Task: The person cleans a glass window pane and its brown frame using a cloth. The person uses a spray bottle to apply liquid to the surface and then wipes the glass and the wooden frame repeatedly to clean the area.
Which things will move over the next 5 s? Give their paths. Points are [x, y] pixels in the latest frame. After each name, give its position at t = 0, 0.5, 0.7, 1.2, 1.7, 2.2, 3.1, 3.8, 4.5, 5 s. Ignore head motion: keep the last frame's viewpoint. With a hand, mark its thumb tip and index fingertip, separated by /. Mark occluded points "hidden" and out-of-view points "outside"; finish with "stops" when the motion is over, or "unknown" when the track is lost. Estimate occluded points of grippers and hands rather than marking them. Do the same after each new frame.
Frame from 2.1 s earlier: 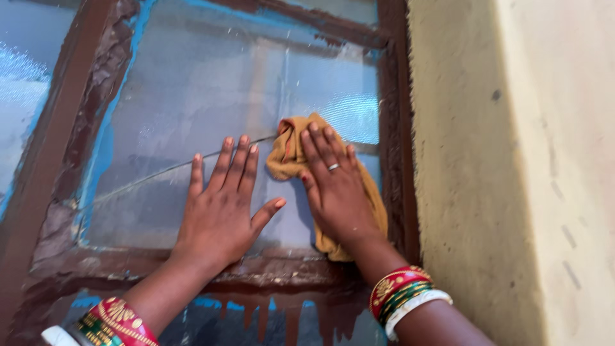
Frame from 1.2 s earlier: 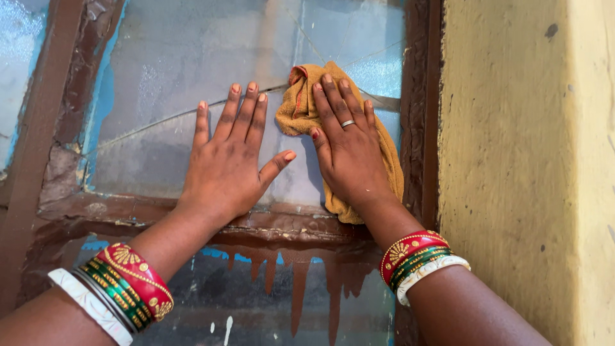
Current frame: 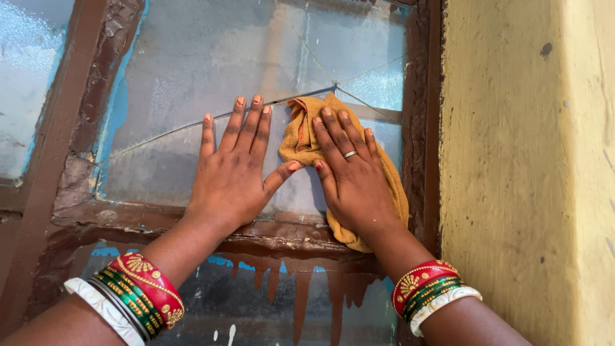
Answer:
orange-yellow cleaning cloth: [344, 165] [343, 180] [345, 166] [339, 196] [341, 157] [333, 184] [334, 198] [333, 197] [327, 226] [325, 245]
left hand: [297, 166]/[265, 106] [294, 167]/[265, 107] [297, 168]/[266, 110] [295, 176]/[273, 118] [296, 175]/[268, 114] [296, 178]/[264, 112] [295, 177]/[265, 113] [297, 182]/[271, 117] [297, 218]/[262, 151] [297, 249]/[264, 175]
right hand: [319, 162]/[318, 118] [317, 174]/[315, 131] [320, 163]/[315, 122] [312, 193]/[307, 150] [315, 149]/[317, 107] [307, 177]/[301, 136] [304, 196]/[298, 154] [306, 191]/[304, 149] [296, 227]/[289, 185] [294, 253]/[287, 210]

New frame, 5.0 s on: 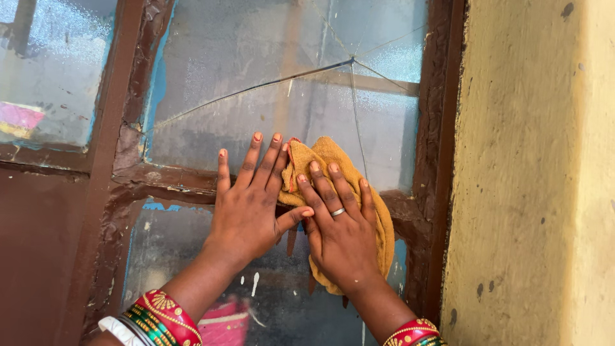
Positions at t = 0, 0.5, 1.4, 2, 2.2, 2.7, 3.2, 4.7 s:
orange-yellow cleaning cloth: [336, 209] [335, 225] [322, 295] [317, 342] outside outside outside [348, 324]
left hand: [311, 212]/[282, 144] [309, 240]/[277, 172] [298, 312]/[258, 244] outside/[250, 292] outside/[248, 300] outside/[247, 313] outside/[247, 314] outside/[257, 301]
right hand: [308, 215]/[302, 176] [305, 235]/[299, 194] [293, 307]/[283, 266] outside/[279, 317] outside/[280, 329] outside/[279, 344] outside/[288, 326] [323, 326]/[327, 288]

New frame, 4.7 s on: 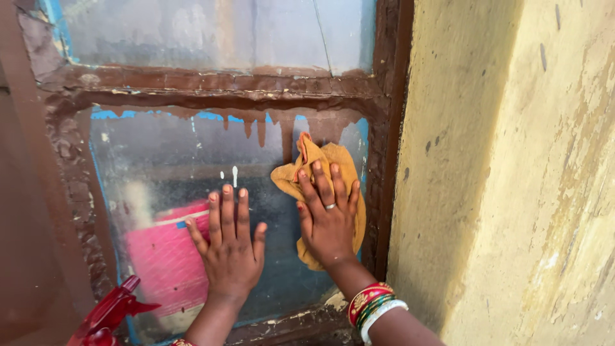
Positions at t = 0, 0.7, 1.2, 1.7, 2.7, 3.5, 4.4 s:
orange-yellow cleaning cloth: [323, 196] [330, 180] [328, 221] [323, 231] [332, 165] [323, 157] [296, 205]
left hand: [264, 226]/[240, 192] [265, 201]/[241, 165] [265, 202]/[240, 166] [265, 199]/[238, 164] [269, 204]/[241, 165] [271, 207]/[240, 167] [277, 215]/[236, 168]
right hand: [302, 202]/[302, 171] [308, 184]/[311, 152] [306, 223]/[307, 194] [303, 235]/[305, 206] [310, 172]/[315, 140] [302, 159]/[308, 126] [276, 209]/[273, 179]

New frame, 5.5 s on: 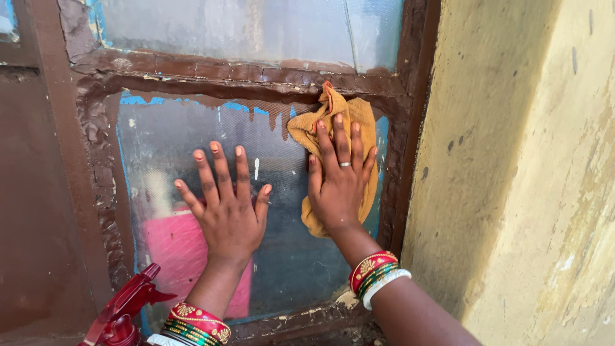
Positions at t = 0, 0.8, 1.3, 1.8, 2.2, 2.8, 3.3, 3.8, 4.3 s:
orange-yellow cleaning cloth: [336, 157] [347, 159] [363, 148] [334, 212] [344, 179] [351, 134] [318, 172] [301, 197] [302, 159]
left hand: [268, 185]/[238, 147] [259, 184]/[238, 148] [262, 183]/[240, 147] [261, 186]/[239, 150] [261, 185]/[238, 150] [264, 189]/[240, 153] [280, 195]/[239, 149] [277, 196]/[240, 150] [275, 200]/[239, 153]
right hand: [313, 158]/[319, 124] [325, 161]/[333, 129] [339, 147]/[351, 115] [312, 215]/[317, 186] [320, 183]/[325, 153] [325, 130]/[335, 95] [292, 182]/[288, 151] [273, 205]/[263, 176] [275, 164]/[277, 131]

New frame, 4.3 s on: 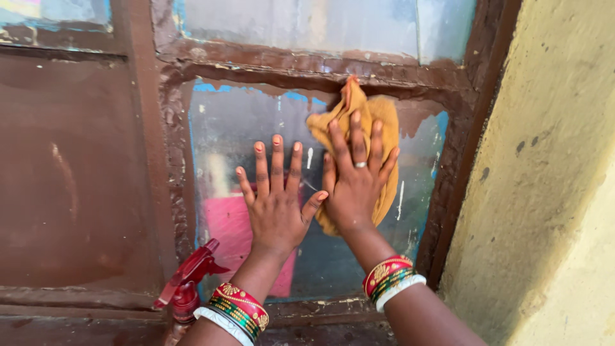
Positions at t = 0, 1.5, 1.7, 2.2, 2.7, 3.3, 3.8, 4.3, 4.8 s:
orange-yellow cleaning cloth: [356, 154] [358, 201] [356, 210] [361, 205] [382, 163] [370, 169] [375, 16] [381, 12] outside
left hand: [327, 192]/[296, 145] [307, 200]/[276, 168] [303, 203]/[277, 172] [298, 203]/[276, 173] [304, 182]/[288, 148] [310, 170]/[291, 131] [320, 53]/outside [317, 44]/outside [325, 8]/outside
right hand: [329, 156]/[334, 124] [331, 206]/[329, 179] [330, 215]/[323, 190] [336, 209]/[334, 182] [356, 166]/[357, 136] [353, 172]/[347, 145] [346, 15]/outside [347, 6]/outside outside

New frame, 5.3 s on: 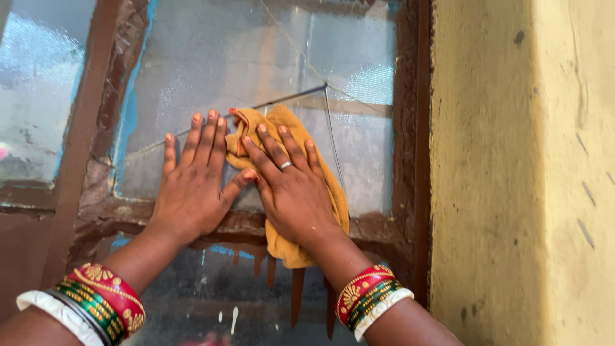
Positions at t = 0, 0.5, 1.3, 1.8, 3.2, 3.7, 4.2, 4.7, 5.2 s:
orange-yellow cleaning cloth: [290, 179] [291, 175] [290, 176] [297, 165] [317, 142] [286, 207] [246, 222] [194, 167] [107, 114]
left hand: [251, 172]/[218, 121] [251, 174]/[214, 120] [248, 174]/[205, 120] [247, 171]/[205, 118] [244, 169]/[203, 116] [242, 169]/[204, 117] [220, 173]/[194, 108] [137, 159]/[132, 107] [68, 144]/[62, 94]
right hand: [256, 176]/[246, 139] [260, 169]/[257, 130] [258, 173]/[253, 133] [270, 160]/[273, 120] [302, 132]/[305, 97] [261, 212]/[249, 172] [226, 214]/[217, 186] [174, 157]/[170, 124] [107, 105]/[92, 76]

